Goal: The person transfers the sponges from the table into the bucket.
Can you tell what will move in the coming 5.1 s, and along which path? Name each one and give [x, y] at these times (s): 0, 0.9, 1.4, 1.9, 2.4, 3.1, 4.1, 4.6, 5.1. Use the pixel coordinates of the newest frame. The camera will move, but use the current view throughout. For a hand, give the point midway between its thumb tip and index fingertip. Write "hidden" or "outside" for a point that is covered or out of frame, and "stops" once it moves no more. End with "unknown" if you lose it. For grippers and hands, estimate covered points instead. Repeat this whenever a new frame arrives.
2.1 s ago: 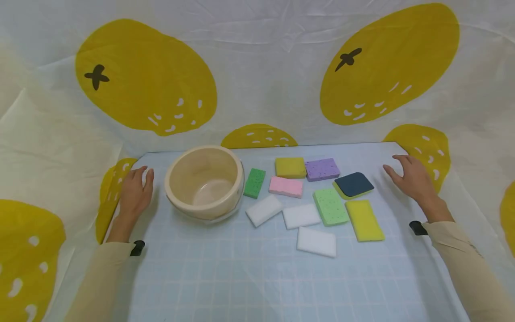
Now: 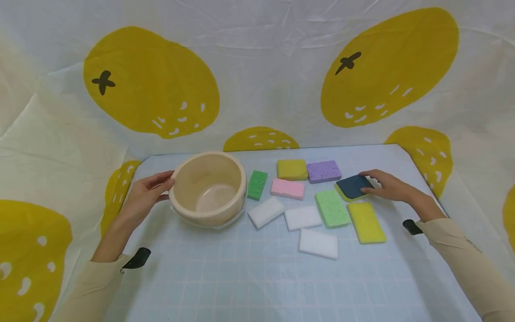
dark blue and yellow scouring sponge: [354, 187] [361, 188] [365, 192] [361, 179] [346, 170] [318, 160] [265, 155] [234, 161] [215, 177]
right hand: [363, 184] [366, 186] [374, 187] [374, 176] [360, 168] [331, 157] [276, 149] [244, 155] [223, 169]

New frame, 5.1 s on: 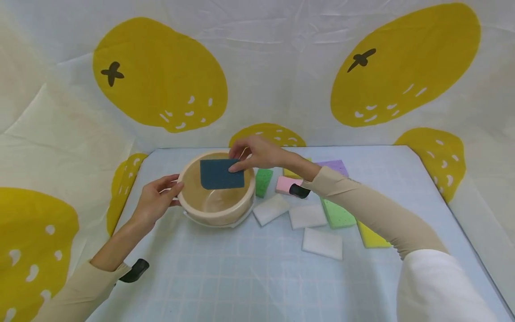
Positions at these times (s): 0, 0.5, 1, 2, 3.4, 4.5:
dark blue and yellow scouring sponge: [222, 174] [219, 191] [219, 200] [224, 203] stops
right hand: [230, 165] [222, 183] [220, 193] [224, 197] [233, 156] [257, 156]

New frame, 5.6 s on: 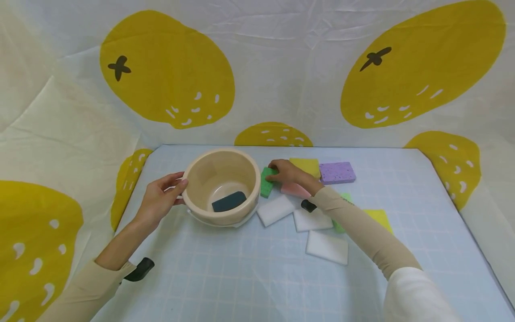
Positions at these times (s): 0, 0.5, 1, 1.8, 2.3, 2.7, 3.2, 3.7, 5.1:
bright green sponge: [268, 182] [268, 182] [270, 182] [275, 173] [279, 163] [279, 154] [270, 143] [250, 146] [215, 181]
right hand: [266, 174] [266, 172] [269, 169] [280, 160] [287, 149] [289, 140] [281, 128] [259, 130] [218, 167]

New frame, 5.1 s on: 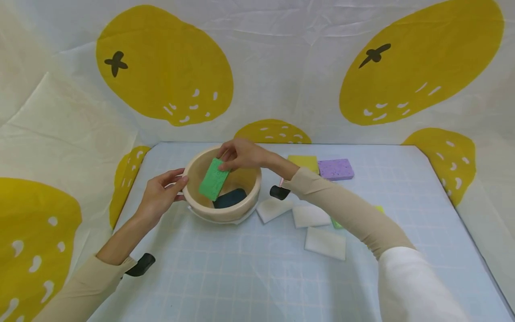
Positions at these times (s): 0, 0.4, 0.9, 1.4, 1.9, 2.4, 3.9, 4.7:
bright green sponge: [214, 179] [216, 189] [221, 193] [228, 196] stops
right hand: [217, 164] [215, 175] [219, 182] [231, 188] [225, 181] [224, 166] [266, 159] [265, 185]

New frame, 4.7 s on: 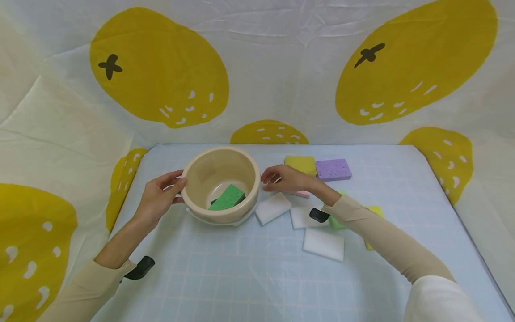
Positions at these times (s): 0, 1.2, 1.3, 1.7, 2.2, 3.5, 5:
white rectangular sponge: [273, 208] [278, 212] [280, 211] [284, 205] [289, 195] [263, 163] [225, 175]
right hand: [262, 186] [273, 204] [275, 204] [281, 198] [288, 187] [267, 153] [220, 167]

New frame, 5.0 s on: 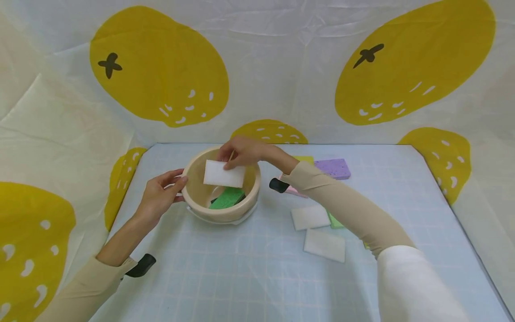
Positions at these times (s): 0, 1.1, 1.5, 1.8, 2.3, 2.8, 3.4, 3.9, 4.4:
white rectangular sponge: [224, 174] [211, 189] [212, 188] [218, 187] stops
right hand: [220, 166] [205, 180] [207, 179] [214, 175] [219, 167] [230, 156] [255, 147] [276, 151] [290, 163]

